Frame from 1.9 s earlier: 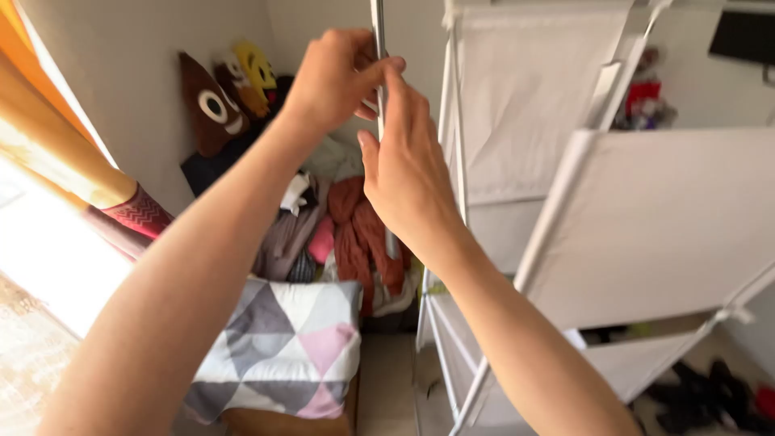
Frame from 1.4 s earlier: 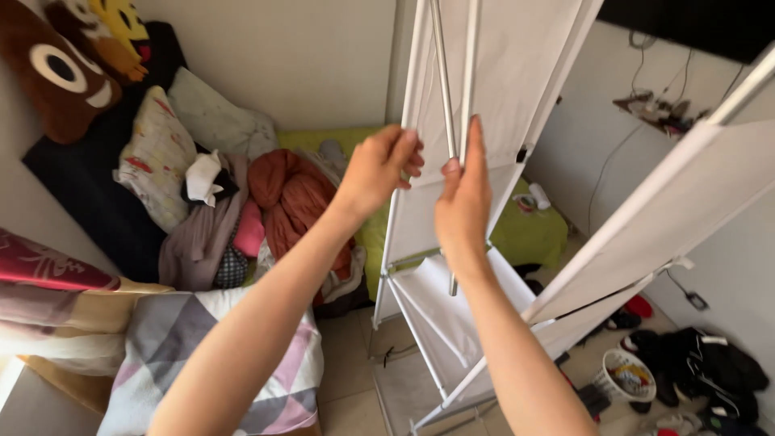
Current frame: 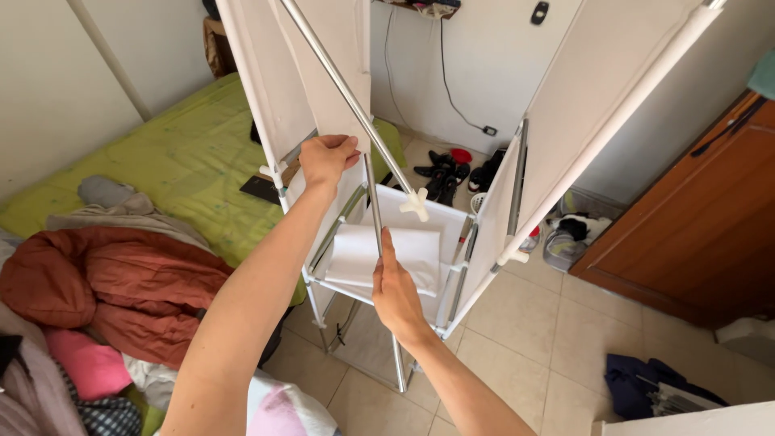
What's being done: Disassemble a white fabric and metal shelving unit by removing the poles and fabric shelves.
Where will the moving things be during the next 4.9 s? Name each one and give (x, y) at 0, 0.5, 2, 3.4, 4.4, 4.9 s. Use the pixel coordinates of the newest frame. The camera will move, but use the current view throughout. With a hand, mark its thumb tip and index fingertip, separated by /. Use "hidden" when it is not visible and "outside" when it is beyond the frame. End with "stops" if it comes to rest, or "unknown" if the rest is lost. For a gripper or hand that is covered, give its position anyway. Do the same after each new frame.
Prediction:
plain metal pole: (383, 269) (381, 278) (387, 292) (392, 289) (386, 228) (403, 198)
white fabric shelf panel: (337, 61) (333, 61) (337, 67) (356, 65) (355, 66) (367, 59)
left hand: (353, 137)/(352, 139) (353, 155)/(347, 144) (360, 169)/(334, 167) (383, 178)/(376, 177) (389, 186)/(380, 185) (395, 190)/(386, 186)
right hand: (378, 267)/(389, 227) (377, 257)/(378, 229) (379, 267)/(381, 236) (391, 249)/(390, 237) (366, 261)/(355, 276) (390, 229)/(375, 242)

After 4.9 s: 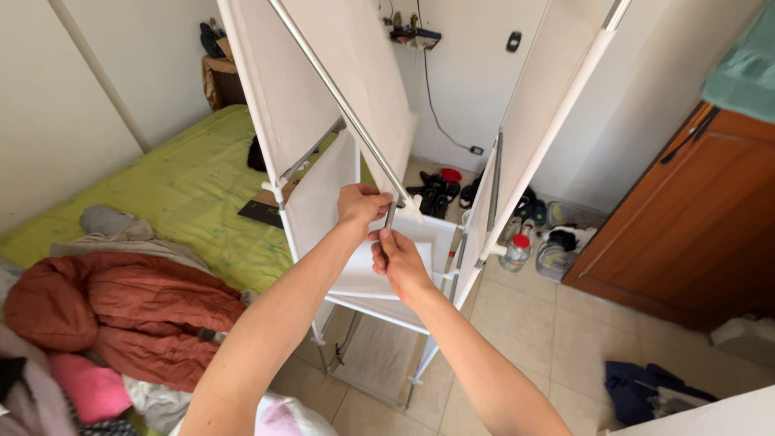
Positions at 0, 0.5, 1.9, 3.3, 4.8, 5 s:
plain metal pole: (395, 200) (393, 163) outside outside outside outside
white fabric shelf panel: (357, 79) (349, 65) outside outside outside outside
left hand: (388, 194)/(379, 192) (388, 187)/(383, 180) (468, 52)/(484, 4) outside outside outside
right hand: (384, 228)/(370, 241) (377, 228)/(375, 235) (489, 23)/outside outside outside outside

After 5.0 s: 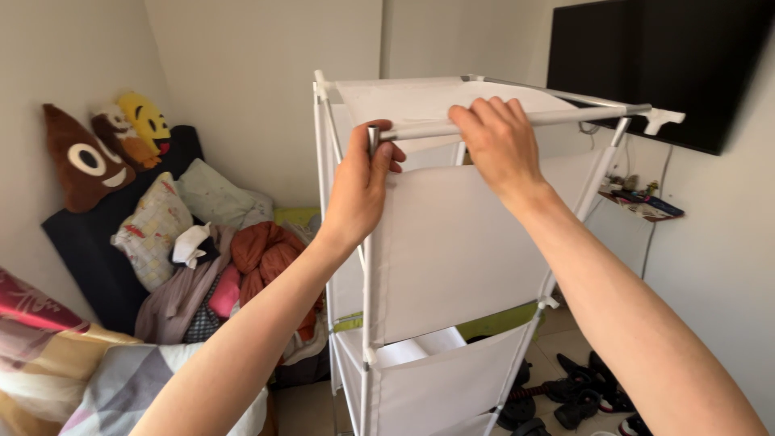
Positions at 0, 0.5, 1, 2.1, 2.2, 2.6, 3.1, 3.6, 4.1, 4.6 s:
plain metal pole: (511, 120) (522, 113) (551, 107) (561, 120) (563, 118) (565, 117) (576, 120) (581, 122) (582, 123) (583, 133)
white fabric shelf panel: (424, 99) (464, 92) (523, 99) (520, 120) (521, 120) (522, 121) (524, 125) (526, 127) (527, 127) (527, 136)
left hand: (387, 147)/(390, 126) (428, 127)/(426, 114) (453, 117)/(460, 98) (529, 118)/(550, 89) (526, 115)/(550, 85) (530, 114)/(556, 85) (534, 118)/(562, 93) (536, 116)/(564, 94) (535, 117)/(566, 95) (525, 131)/(560, 108)
right hand: (467, 129)/(455, 118) (470, 126)/(462, 109) (579, 102)/(579, 87) (646, 97)/(637, 81) (643, 106)/(636, 87) (619, 134)/(641, 91) (614, 134)/(640, 88) (614, 134)/(643, 89) (618, 132)/(642, 92) (612, 137)/(637, 107)

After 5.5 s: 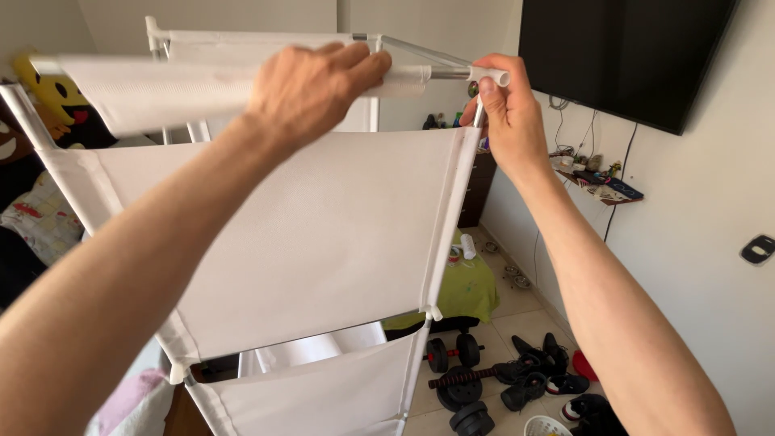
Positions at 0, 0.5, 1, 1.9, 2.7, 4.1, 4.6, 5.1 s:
plain metal pole: (254, 70) (245, 64) (248, 65) outside outside (65, 39) (180, 57) (180, 57)
white fabric shelf panel: (230, 80) (224, 74) (221, 67) outside stops
metal pole with white plastic connectors: (164, 56) (164, 56) (164, 56) (164, 56) (189, 154) (154, 48) (170, 59) (179, 49)
left hand: (362, 67)/(384, 53) (371, 68)/(393, 46) (398, 87)/(418, 46) (168, 229)/(144, 171) (231, 313)/(247, 285) (162, 76)/(210, 70) (220, 110)/(241, 84) (236, 88)/(256, 70)
right hand: (485, 78)/(476, 66) (475, 74)/(469, 65) (499, 79)/(494, 66) (65, 157)/(79, 147) (224, 185)/(246, 171) (267, 77)/(254, 55) (282, 81)/(293, 52) (235, 145)/(263, 119)

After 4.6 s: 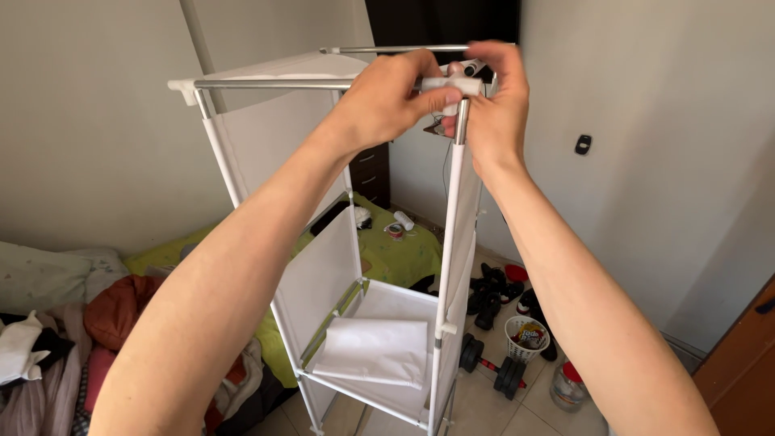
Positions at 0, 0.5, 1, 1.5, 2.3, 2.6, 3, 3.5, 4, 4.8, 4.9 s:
plain metal pole: (475, 67) (475, 67) (475, 67) (475, 67) (471, 65) (469, 56) (480, 66) (420, 72) (403, 88) (387, 86) (386, 89)
white fabric shelf panel: (309, 67) (309, 67) (309, 67) (309, 67) (309, 67) (353, 66) (371, 68) (323, 70) (308, 76) (280, 73) (280, 73)
metal pole with white plastic connectors: (325, 85) (323, 78) (319, 79) (317, 80) (320, 91) (323, 89) (324, 93) (226, 98) (211, 96) (180, 92) (179, 90)
left hand: (456, 95)/(431, 83) (466, 79)/(436, 72) (476, 78)/(448, 74) (474, 83)/(448, 75) (454, 99)/(440, 85) (461, 113)/(436, 79) (421, 118)/(414, 88) (294, 129)/(279, 102) (278, 131)/(269, 88) (258, 144)/(272, 111) (265, 137)/(271, 109)
right hand: (460, 74)/(472, 54) (452, 119)/(448, 102) (448, 121)/(444, 101) (452, 115)/(441, 109) (454, 106)/(445, 70) (461, 66)/(459, 46) (442, 86)/(440, 72) (332, 100)/(337, 94) (307, 125)/(315, 114) (293, 130)/(309, 115) (290, 129)/(304, 115)

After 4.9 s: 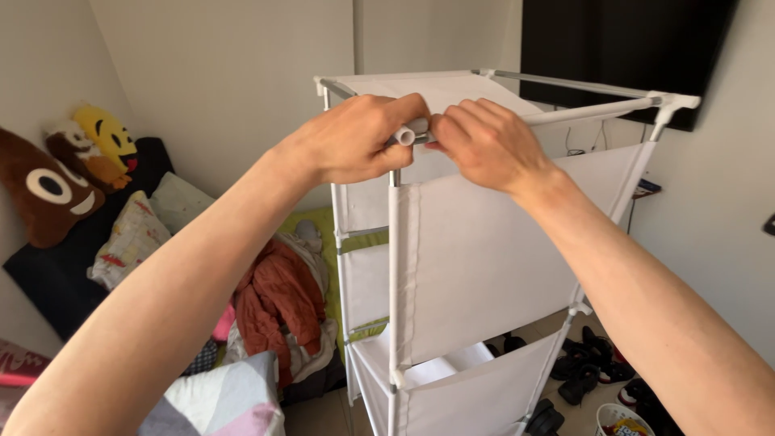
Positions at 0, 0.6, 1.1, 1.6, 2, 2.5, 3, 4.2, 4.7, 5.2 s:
plain metal pole: (539, 119) (528, 99) (528, 99) (545, 113) (553, 80) (549, 85) (555, 90) (564, 98) (567, 97) (571, 88)
white fabric shelf panel: (436, 90) (470, 90) (470, 90) (421, 100) (450, 85) (463, 89) (523, 94) (507, 102) (511, 106) (522, 97)
metal pole with white plastic connectors: (351, 96) (350, 87) (356, 82) (366, 70) (375, 58) (370, 73) (375, 80) (383, 88) (388, 86) (384, 82)
left hand: (408, 146)/(420, 121) (435, 105)/(431, 82) (446, 70)/(437, 64) (442, 16)/(424, 24) (432, 50)/(418, 41) (419, 52)/(422, 36) (446, 58)/(450, 54) (471, 68)/(472, 78) (474, 60)/(470, 79) (474, 71)/(466, 83)
right hand: (429, 142)/(446, 132) (430, 152)/(446, 132) (397, 151)/(402, 159) (450, 134)/(465, 108) (450, 84)/(461, 72) (439, 84)/(451, 74) (449, 90)/(454, 83) (425, 164)/(433, 181) (430, 161)/(441, 183) (439, 159)/(445, 175)

